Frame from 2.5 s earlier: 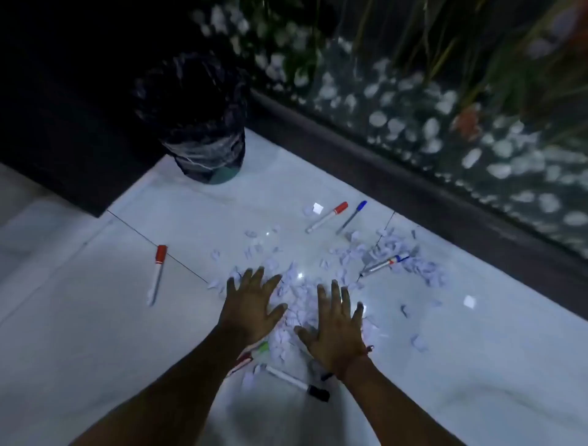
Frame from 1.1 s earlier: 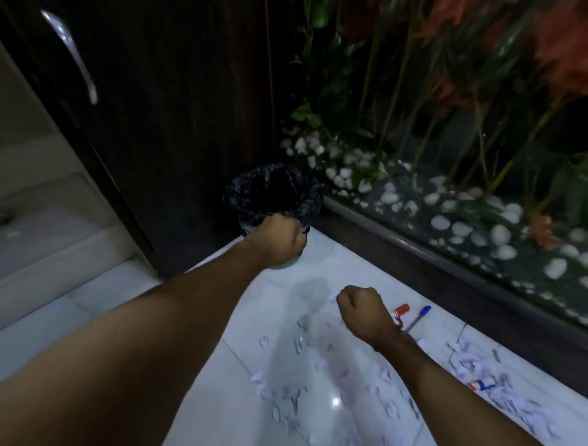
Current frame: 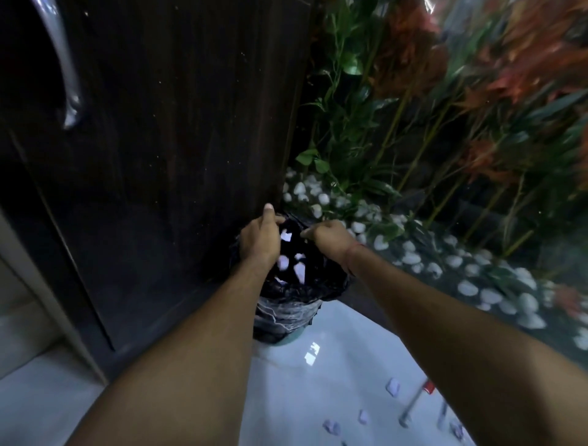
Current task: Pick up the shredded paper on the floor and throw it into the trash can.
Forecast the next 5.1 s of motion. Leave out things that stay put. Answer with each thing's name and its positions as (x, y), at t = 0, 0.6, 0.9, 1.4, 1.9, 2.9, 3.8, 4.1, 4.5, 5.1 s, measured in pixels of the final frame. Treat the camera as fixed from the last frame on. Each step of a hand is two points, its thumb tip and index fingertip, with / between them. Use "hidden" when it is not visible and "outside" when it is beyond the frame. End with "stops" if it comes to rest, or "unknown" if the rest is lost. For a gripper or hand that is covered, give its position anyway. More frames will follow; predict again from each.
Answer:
handful of shredded paper: hidden hidden hidden outside outside hidden (327, 217) (299, 249) (314, 263) hidden
left hand: (266, 203)/(286, 219) (363, 271)/(354, 274) (438, 403)/(418, 381) outside outside (424, 379)/(388, 375) (285, 205)/(287, 225) (287, 201)/(292, 226) (290, 228)/(285, 250) (321, 251)/(312, 263)
right hand: (307, 234)/(306, 243) (390, 294)/(390, 299) (451, 403)/(467, 427) outside/(477, 425) outside (447, 399)/(472, 437) (332, 202)/(331, 223) (311, 210)/(306, 219) (305, 240)/(292, 235) (355, 264)/(354, 270)

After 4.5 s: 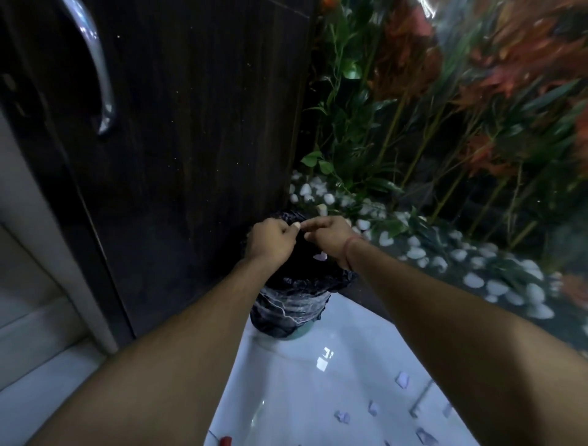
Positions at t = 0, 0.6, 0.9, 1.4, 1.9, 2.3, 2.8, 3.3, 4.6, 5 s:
white marker with red cap: (422, 398) (422, 398) (422, 398) (416, 408) (392, 348) stops
left hand: (296, 224)/(292, 245) (326, 245)/(318, 255) (397, 305)/(385, 302) (388, 394)/(373, 362) (388, 393)/(369, 368) (384, 392)/(365, 370) (362, 415)/(347, 393) (314, 432)/(303, 411) outside/(276, 443) outside
right hand: (311, 235)/(299, 231) (359, 257)/(359, 262) (424, 322)/(433, 339) (442, 404)/(416, 389) (414, 356)/(399, 347) (403, 363)/(394, 347) (397, 420)/(385, 391) outside/(361, 422) outside outside

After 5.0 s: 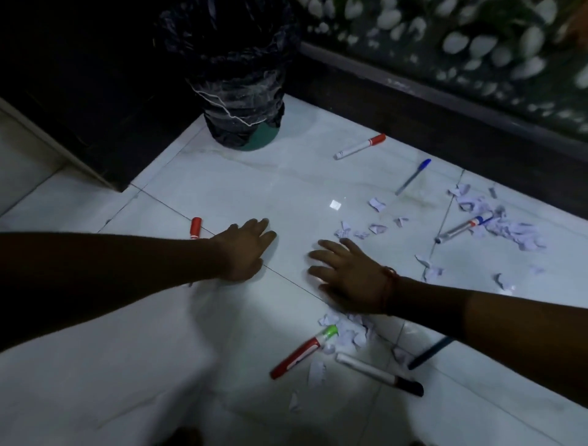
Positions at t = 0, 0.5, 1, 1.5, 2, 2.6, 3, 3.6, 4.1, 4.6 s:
red pen with green cap: (304, 352) (304, 352) (293, 356) (254, 319) (256, 303) stops
white marker with black cap: (379, 374) (379, 374) (379, 374) (379, 374) (379, 374) (379, 374) (365, 355) (326, 421) (339, 429) (339, 429)
dark ballpoint pen: (431, 352) (431, 352) (431, 352) (431, 352) (431, 352) (431, 352) (431, 352) (431, 352) (431, 352) (451, 342)
pile of shredded paper: (349, 322) (359, 261) (353, 288) (353, 288) (353, 288) (353, 288) (353, 288) (353, 288) (359, 257) (387, 264)
left hand: (259, 259)/(269, 229) (280, 288)/(280, 260) (291, 304)/(299, 273) (242, 278)/(250, 259) (250, 300)/(254, 273) (292, 310)/(301, 284) (315, 316)/(327, 285) (321, 317)/(331, 294) (312, 284)/(315, 261) (334, 309)/(350, 282)
right hand: (324, 287)/(314, 271) (307, 298)/(306, 274) (315, 350)/(306, 331) (281, 297)/(269, 298) (317, 334)/(309, 317) (311, 336)/(316, 313) (373, 373)/(378, 352) outside/(337, 425) (334, 307)/(346, 281) (386, 333)/(403, 318)

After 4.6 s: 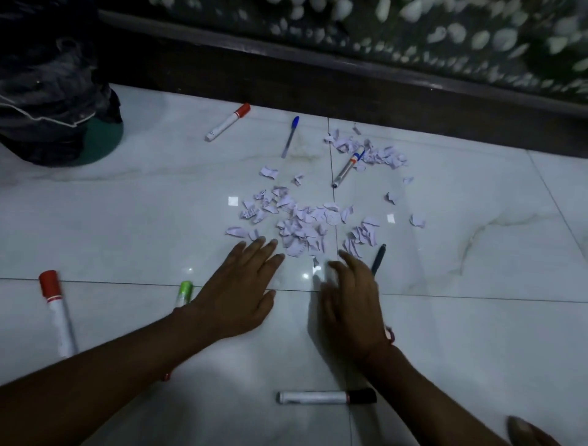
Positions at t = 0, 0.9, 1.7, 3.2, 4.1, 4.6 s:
dark ballpoint pen: (378, 262) (401, 301) stops
marker with blue and orange bands: (348, 167) (348, 167) (348, 167) hidden (435, 145) (444, 157)
pile of shredded paper: (299, 223) (299, 223) (285, 203) (320, 229) stops
left hand: (270, 290)/(275, 256) (283, 267)/(282, 237) (200, 237)/(212, 229) (310, 181)/(301, 170) (358, 181)/(340, 176) (351, 175)/(338, 174)
right hand: (326, 285)/(334, 264) (335, 272)/(365, 251) (271, 234)/(294, 210) (346, 157)/(353, 166) (443, 155)/(448, 158) (389, 163)/(389, 143)

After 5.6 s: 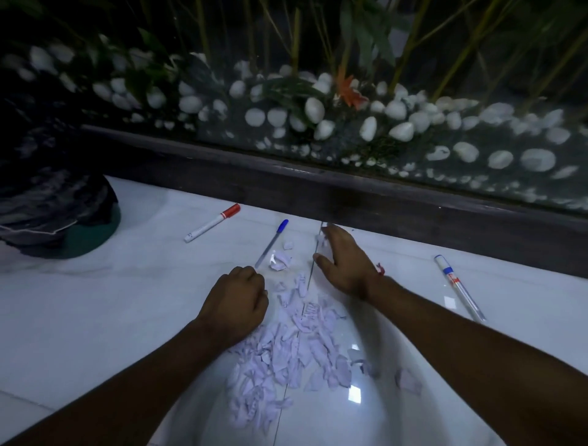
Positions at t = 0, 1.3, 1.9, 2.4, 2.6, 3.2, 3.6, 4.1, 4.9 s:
pile of shredded paper: (285, 354) (300, 366) (292, 366) (270, 362) (248, 364) (260, 379) (265, 385) (253, 330) (17, 111)
left hand: (263, 293)/(253, 301) (296, 350)/(276, 312) (315, 368)/(309, 338) (210, 370)/(203, 339) (210, 381)/(203, 348) (251, 371)/(245, 352) (248, 378)/(238, 391) (204, 391)/(201, 357) outside
right hand: (315, 252)/(323, 225) (317, 395)/(323, 347) (367, 388)/(375, 352) (315, 398)/(339, 342) (263, 391)/(284, 328) (259, 389)/(260, 353) (287, 384)/(287, 381) (275, 350)/(281, 347) (23, 81)/(25, 124)

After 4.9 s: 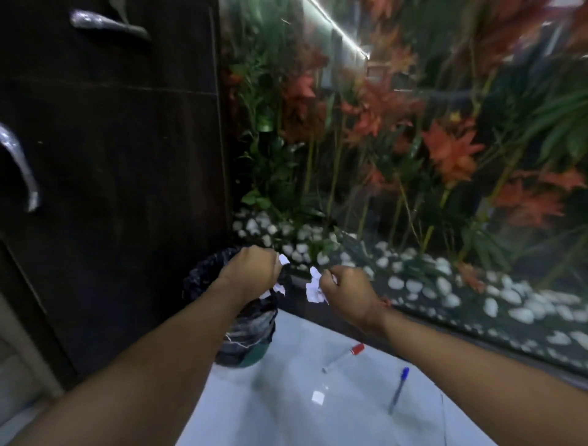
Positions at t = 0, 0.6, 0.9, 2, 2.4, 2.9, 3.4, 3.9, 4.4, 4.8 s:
pile of shredded paper: (308, 283) (242, 269) (239, 293) hidden hidden hidden hidden hidden hidden hidden
left hand: (272, 261)/(267, 265) (218, 238)/(222, 254) (215, 238)/(230, 253) (339, 353)/(332, 355) outside/(342, 429) outside outside outside outside outside
right hand: (326, 274)/(330, 298) (256, 241)/(257, 259) (249, 248)/(250, 260) (363, 358)/(373, 371) outside/(373, 432) outside outside outside outside outside

